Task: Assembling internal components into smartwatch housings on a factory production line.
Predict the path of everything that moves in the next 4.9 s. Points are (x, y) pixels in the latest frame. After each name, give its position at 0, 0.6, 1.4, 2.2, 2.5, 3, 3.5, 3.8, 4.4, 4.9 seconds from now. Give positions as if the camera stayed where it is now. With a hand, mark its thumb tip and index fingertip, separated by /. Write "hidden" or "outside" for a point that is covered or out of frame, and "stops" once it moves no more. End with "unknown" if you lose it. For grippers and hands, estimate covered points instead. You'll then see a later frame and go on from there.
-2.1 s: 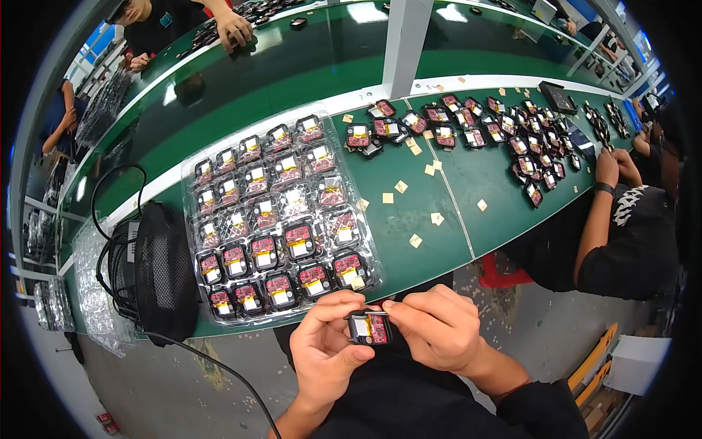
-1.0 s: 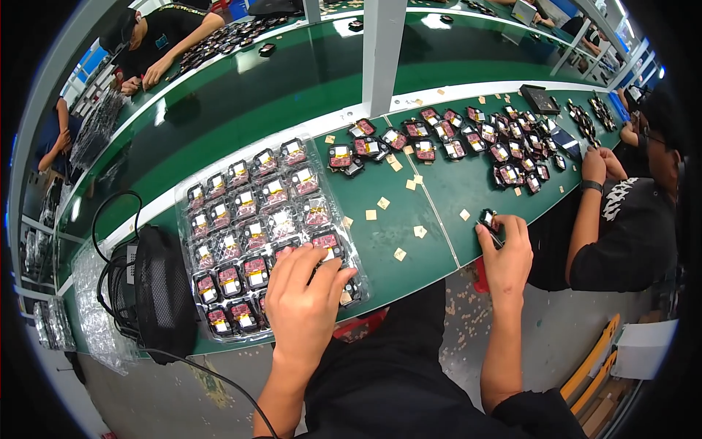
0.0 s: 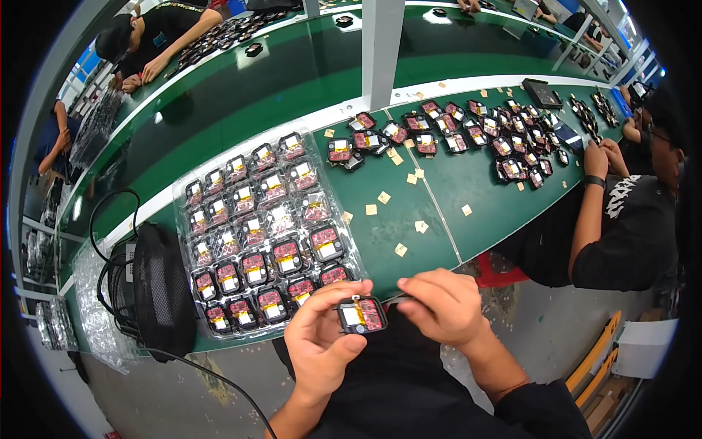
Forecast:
metal tweezers: (397, 296) (382, 302) (381, 307) (484, 214) (504, 191) (484, 218) (418, 325) (379, 314) (359, 312) (358, 313)
black smartwatch housing with red circuit board: (361, 316) (370, 320) (367, 324) (298, 324) (197, 264) (196, 249) stops
black smartwatch housing with red circuit board: (512, 169) (512, 169) (512, 169) (512, 169) (512, 169) (475, 202) (370, 320) (348, 324) (349, 325) (345, 328)
left hand: (369, 344)/(351, 290) (381, 343)/(360, 293) (379, 346)/(358, 297) (309, 351)/(278, 299) (211, 270)/(185, 253) (204, 264)/(190, 256) (382, 354)/(348, 289) (347, 351)/(336, 292) stops
right hand: (394, 309)/(398, 284) (402, 309)/(395, 293) (402, 308)/(394, 297) (477, 199)/(494, 179) (491, 193)/(507, 176) (472, 213)/(486, 210) (377, 344)/(399, 307) (368, 343)/(368, 307) (379, 318)/(375, 303) (378, 315)/(375, 304)

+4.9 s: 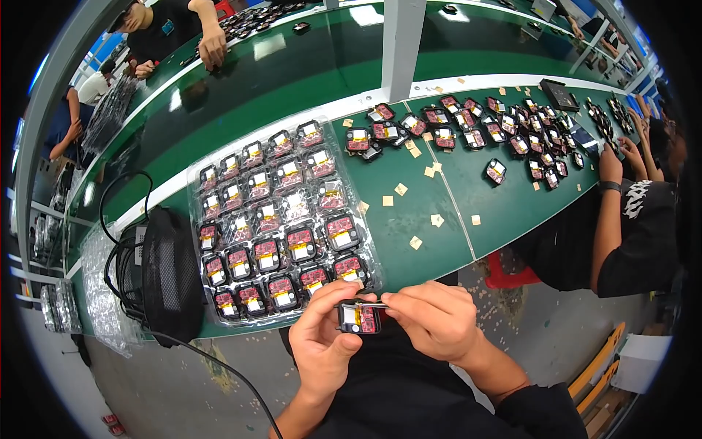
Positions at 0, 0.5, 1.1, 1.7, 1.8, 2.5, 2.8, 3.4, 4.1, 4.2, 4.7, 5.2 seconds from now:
metal tweezers: (371, 305) (372, 304) (489, 184) (470, 228) (448, 262) (384, 309) (380, 312) (382, 307) stops
black smartwatch housing with red circuit board: (359, 318) (360, 319) (287, 298) (231, 225) stops
black smartwatch housing with red circuit board: (495, 171) (495, 171) (495, 171) (455, 210) (427, 247) (362, 321) (364, 322) (361, 320) stops
left hand: (357, 344)/(350, 284) (363, 346)/(351, 286) (316, 315)/(271, 281) (252, 244)/(234, 233) (299, 274)/(270, 249) (372, 347)/(353, 290) (383, 346)/(360, 293) unknown
right hand: (390, 308)/(389, 296) (391, 310)/(389, 299) (474, 198)/(492, 178) (453, 229)/(467, 217) (427, 271)/(445, 251) (390, 321)/(396, 300) (392, 318)/(395, 305) (395, 315)/(397, 305) (393, 316)/(398, 301) stops

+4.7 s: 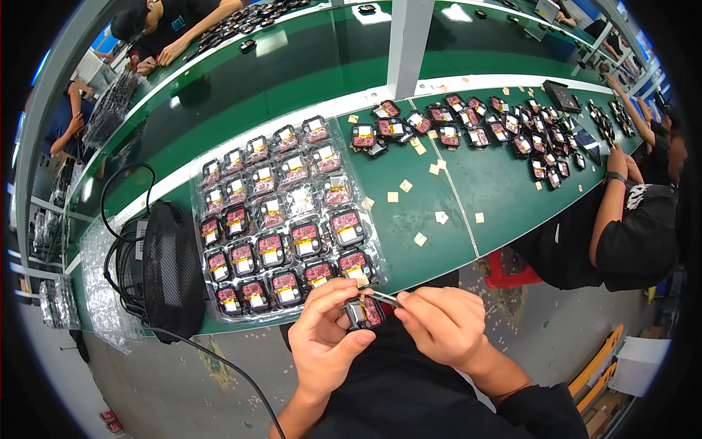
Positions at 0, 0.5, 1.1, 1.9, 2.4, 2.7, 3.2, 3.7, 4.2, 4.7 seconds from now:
left hand: (376, 336)/(353, 288) (378, 334)/(354, 288) (379, 334)/(355, 289) (383, 336)/(359, 291) (355, 314)/(361, 287) (356, 315)/(356, 288) (368, 336)/(356, 285) stops

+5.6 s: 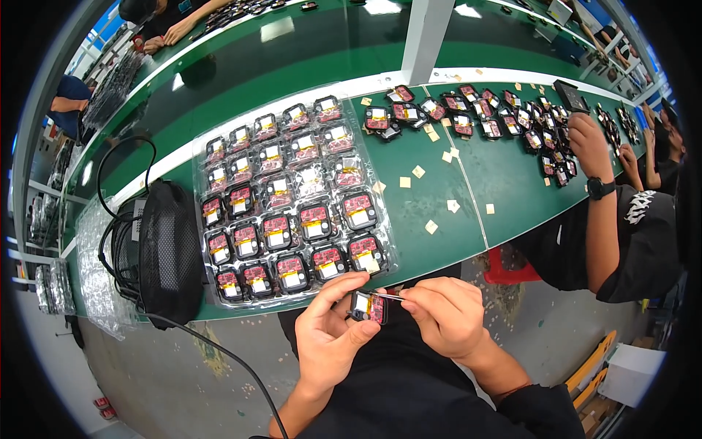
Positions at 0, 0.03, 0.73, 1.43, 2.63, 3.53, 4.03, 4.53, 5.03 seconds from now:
metal tweezers: (387, 296) (387, 296) (386, 296) (383, 296) (455, 160) (459, 173) (458, 178) (467, 184) (473, 180)
black smartwatch housing with red circuit board: (369, 307) (369, 307) (368, 308) (366, 306) (259, 268) (274, 192) stops
black smartwatch housing with red circuit board: (462, 125) (462, 125) (462, 125) (462, 125) (462, 125) (469, 164) (464, 163) stops
left hand: (380, 325)/(362, 277) (381, 325)/(362, 277) (380, 325)/(360, 275) (376, 325)/(358, 275) (275, 293)/(245, 235) (280, 186)/(273, 171) (293, 222)/(271, 188) (303, 222)/(274, 180) (325, 211)/(285, 166)
right hand: (401, 303)/(408, 293) (401, 303)/(408, 293) (399, 305)/(406, 294) (399, 304)/(405, 295) (448, 162)/(466, 137) (451, 189)/(467, 173) (449, 183)/(464, 170) (456, 184)/(470, 168) (468, 181)/(476, 165)

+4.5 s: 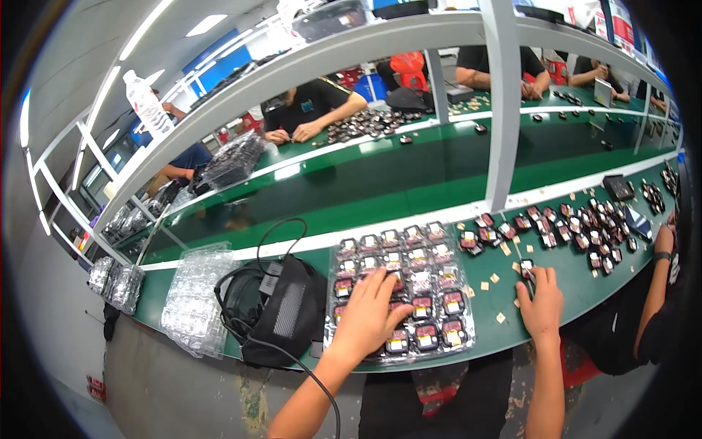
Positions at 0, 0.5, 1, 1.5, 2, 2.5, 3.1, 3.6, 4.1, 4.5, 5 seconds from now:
metal tweezers: (530, 285) (536, 282) (536, 284) (534, 286) (533, 288) (532, 289) (466, 404) (442, 387) stops
black smartwatch housing with red circuit board: (526, 269) (528, 267) (528, 269) (526, 269) (525, 268) (523, 270) (437, 373) (411, 378) (421, 380) stops
left hand: (408, 308)/(392, 276) (426, 302)/(402, 267) (429, 302)/(405, 267) (429, 308)/(404, 270) (399, 325)/(370, 287) (400, 321)/(368, 285) (430, 393)/(426, 356) (406, 402)/(415, 371) (421, 404)/(424, 370) (425, 403)/(426, 368) (428, 400)/(426, 367)
right hand: (522, 286)/(533, 272) (532, 284)/(538, 270) (533, 288)/(539, 272) (530, 289)/(537, 272) (525, 289)/(535, 274) (523, 287)/(534, 274) (440, 403)/(463, 375) (429, 403)/(443, 375) (446, 387)/(446, 377) stops

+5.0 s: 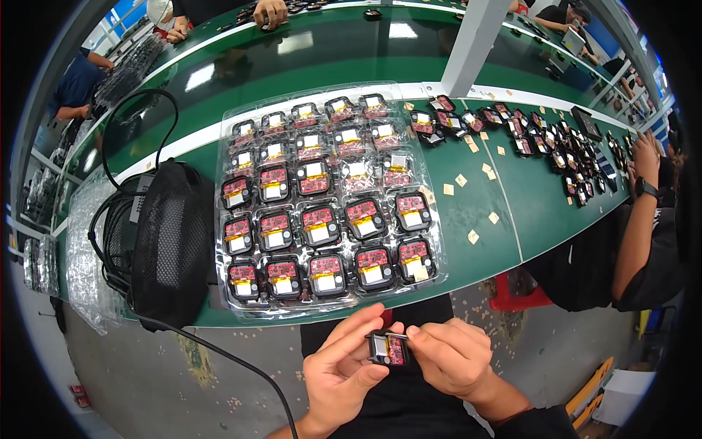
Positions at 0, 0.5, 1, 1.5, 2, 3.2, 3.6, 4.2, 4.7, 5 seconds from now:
metal tweezers: (397, 335) (407, 335) (405, 334) (498, 254) (485, 217) (466, 363) (461, 397) (415, 354) (404, 347) (404, 347)
black smartwatch housing with red circuit board: (387, 349) (396, 349) (398, 346) (387, 335) (360, 170) stops
black smartwatch housing with red circuit board: (422, 122) (422, 122) (422, 122) (422, 122) (422, 122) (448, 324) (423, 369) (386, 360) stops
left hand: (391, 369)/(379, 316) (397, 370)/(387, 317) (395, 365)/(386, 314) (394, 358)/(371, 298) (371, 197)/(356, 186) (419, 359)/(442, 335) (392, 378)/(438, 347) (399, 387)/(379, 337) (406, 384)/(379, 338) (405, 382)/(383, 339)
right hand: (408, 340)/(411, 332) (415, 338)/(422, 330) (418, 337)/(420, 331) (489, 252)/(494, 242) (488, 222)/(490, 216) (461, 312)/(452, 311) (438, 371)/(431, 379) (421, 356)/(417, 337) (430, 352)/(419, 342) (429, 351)/(421, 340)

